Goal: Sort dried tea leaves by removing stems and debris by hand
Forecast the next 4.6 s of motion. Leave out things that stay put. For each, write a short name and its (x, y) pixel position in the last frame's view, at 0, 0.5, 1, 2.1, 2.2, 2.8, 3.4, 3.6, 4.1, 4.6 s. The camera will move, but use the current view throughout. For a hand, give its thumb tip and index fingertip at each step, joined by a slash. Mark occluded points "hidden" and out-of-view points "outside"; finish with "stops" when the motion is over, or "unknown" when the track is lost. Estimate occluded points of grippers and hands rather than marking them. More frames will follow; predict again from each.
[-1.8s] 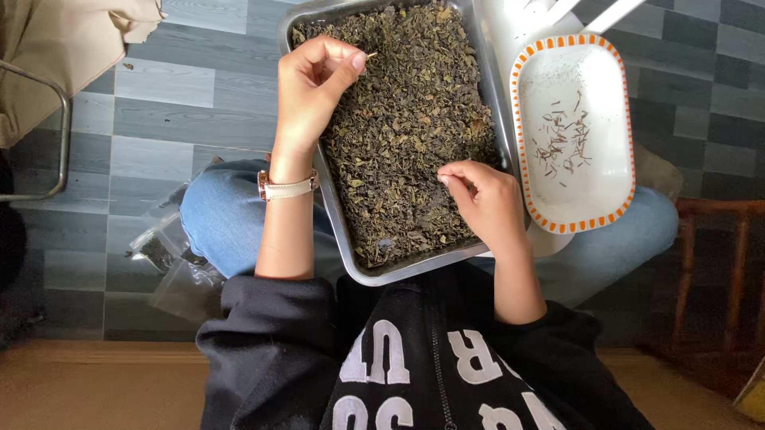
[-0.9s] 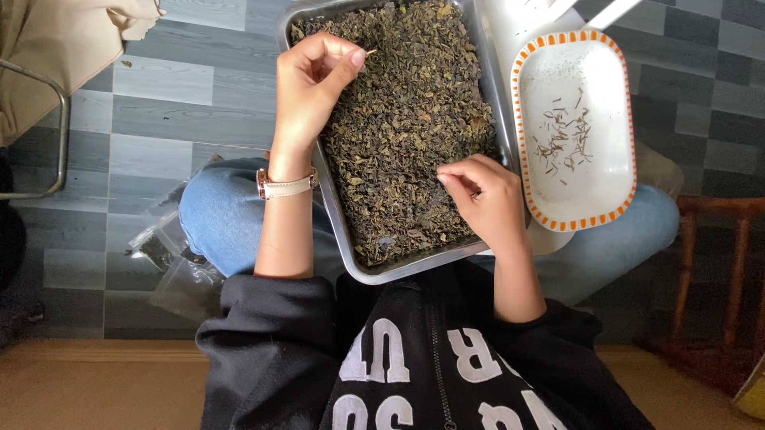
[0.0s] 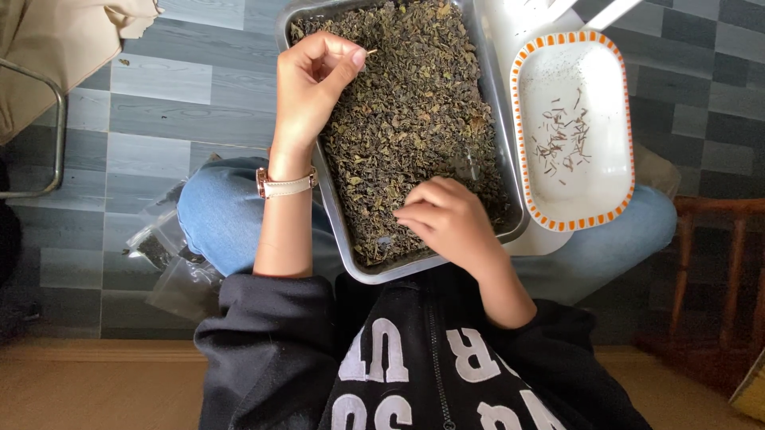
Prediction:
small pale tea stem: (371, 51) (371, 51) (371, 51) (372, 55) (380, 67) (424, 164) (420, 166) hidden hidden hidden
left hand: (363, 53)/(359, 61) (363, 52)/(360, 62) (362, 53)/(358, 61) (366, 59)/(362, 65) (373, 68)/(370, 74) (420, 165)/(422, 160) (416, 181)/(413, 171) (406, 189)/(411, 172) (394, 164)/(401, 158) (387, 147)/(395, 134)
right hand: (398, 217)/(402, 216) (399, 212)/(402, 213) (404, 211)/(406, 219) (427, 200)/(426, 200) (430, 197)/(425, 193) (435, 177)/(431, 165) (435, 171)/(427, 164) (538, 146)/(538, 139) (518, 164)/(534, 137) (436, 210)/(431, 179)

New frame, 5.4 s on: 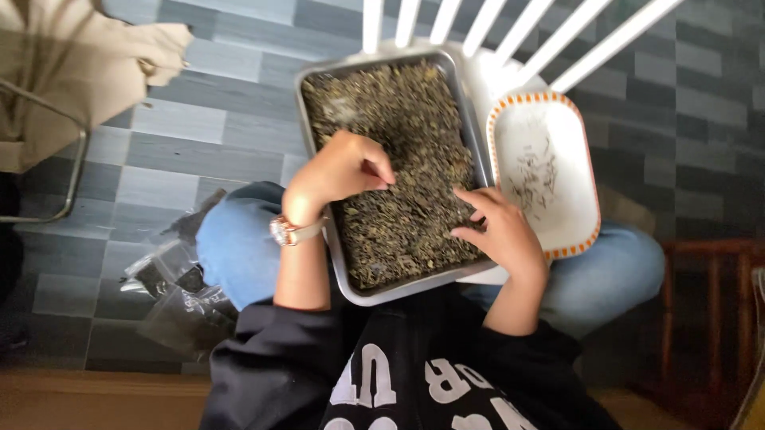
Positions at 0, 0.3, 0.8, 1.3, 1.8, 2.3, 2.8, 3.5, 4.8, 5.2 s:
left hand: (390, 192)/(394, 184) (396, 209)/(404, 195) (378, 200)/(389, 198) (377, 186)/(387, 185) (387, 201)/(392, 194) (403, 200)/(409, 201) (383, 183)/(385, 180) (382, 188)/(387, 185) (360, 137)/(358, 131) (363, 132)/(366, 129)
right hand: (458, 229)/(455, 189) (448, 243)/(444, 208) (442, 213)/(438, 209) (433, 208)/(414, 193) (435, 219)/(418, 218) (427, 209)/(421, 204) (412, 212)/(407, 215) (444, 200)/(438, 200) (529, 196)/(540, 178) (446, 252)/(441, 215)

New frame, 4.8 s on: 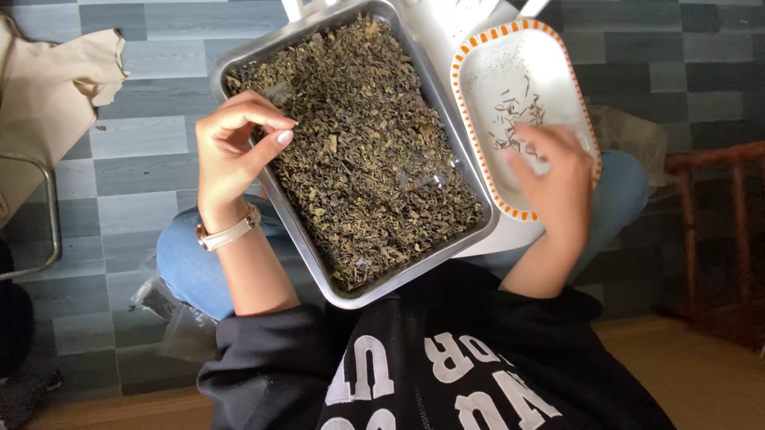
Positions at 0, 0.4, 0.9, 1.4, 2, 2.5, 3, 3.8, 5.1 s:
left hand: (295, 131)/(290, 124) (299, 124)/(300, 120) (305, 121)/(306, 119) (306, 122)/(306, 117) (311, 123)/(312, 118) (311, 124)/(314, 118) (311, 122)/(315, 117) (313, 123)/(315, 117) (285, 104)/(283, 101)
right hand: (507, 153)/(516, 130) (428, 232)/(415, 192) (425, 191)/(421, 159) (464, 222)/(466, 220) (384, 260)/(372, 206) (420, 194)/(418, 168) (364, 233)/(361, 225) (384, 238)/(394, 246) (417, 191)/(415, 194)

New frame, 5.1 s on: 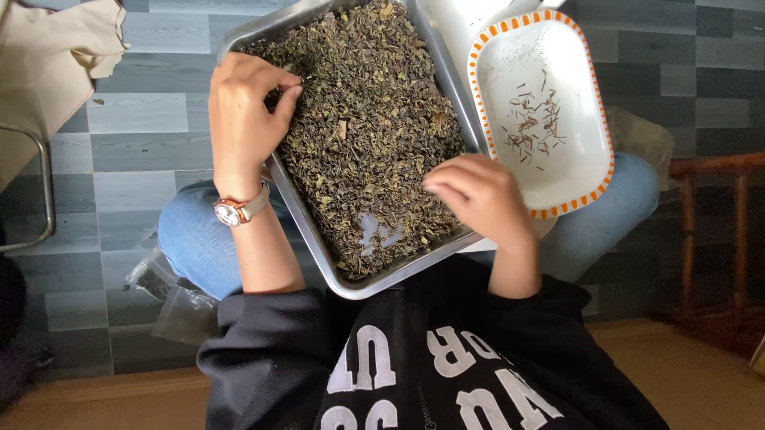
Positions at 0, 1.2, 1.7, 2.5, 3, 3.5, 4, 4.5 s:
thin brown tea stem: hidden hidden (341, 123) (373, 196) hidden hidden hidden hidden
left hand: (297, 86)/(296, 83) (336, 119)/(338, 91) (323, 124)/(325, 121) (363, 189)/(373, 187) (367, 189)/(365, 184) (288, 89)/(284, 95) (287, 92)/(281, 93) (299, 105)/(288, 90)
right hand: (429, 184)/(427, 187) (495, 151)/(501, 123) (488, 152)/(495, 126) (381, 200)/(377, 193) (405, 187)/(405, 191) (547, 129)/(548, 136) (561, 130)/(565, 137) (545, 144)/(557, 132)

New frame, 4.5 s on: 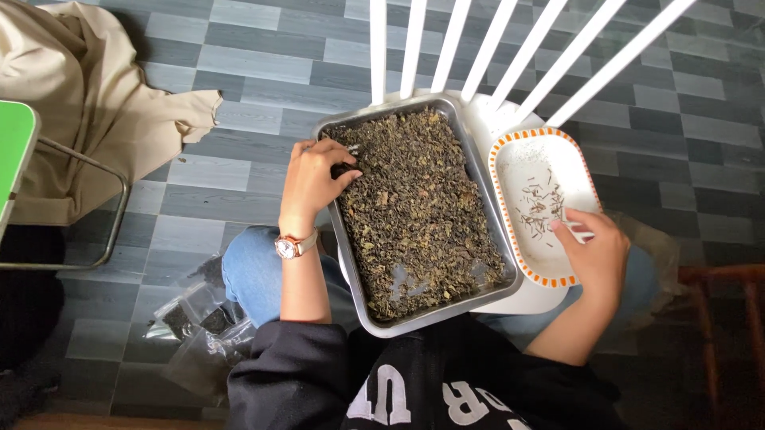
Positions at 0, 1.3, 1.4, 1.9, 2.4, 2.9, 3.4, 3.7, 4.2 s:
left hand: (360, 173)/(354, 162) (359, 167)/(354, 163) (360, 166)/(356, 163) (360, 166)/(354, 163) (357, 167)/(352, 165) (357, 162)/(353, 161) stops
right hand: (554, 224)/(563, 216) (427, 208)/(411, 194) (427, 223)/(415, 209) (440, 240)/(430, 224) (448, 256)/(430, 227) (422, 246)/(422, 241) (440, 245)/(442, 251) (448, 239)/(444, 231) (428, 257)/(432, 252)

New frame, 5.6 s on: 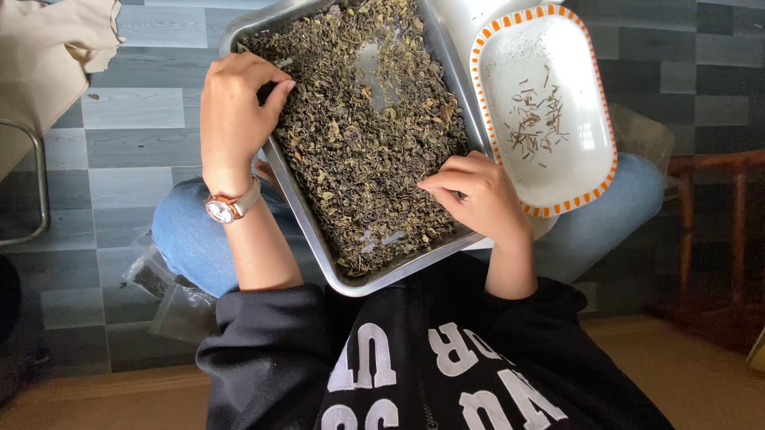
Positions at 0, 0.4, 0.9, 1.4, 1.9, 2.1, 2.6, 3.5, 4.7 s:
right hand: (429, 183)/(422, 188) (429, 179)/(419, 179) (426, 189)/(423, 178) (480, 150)/(473, 142) (523, 131)/(529, 115) (523, 133)/(532, 114) (489, 139)/(489, 128) (395, 207)/(388, 195) (379, 218)/(380, 212)

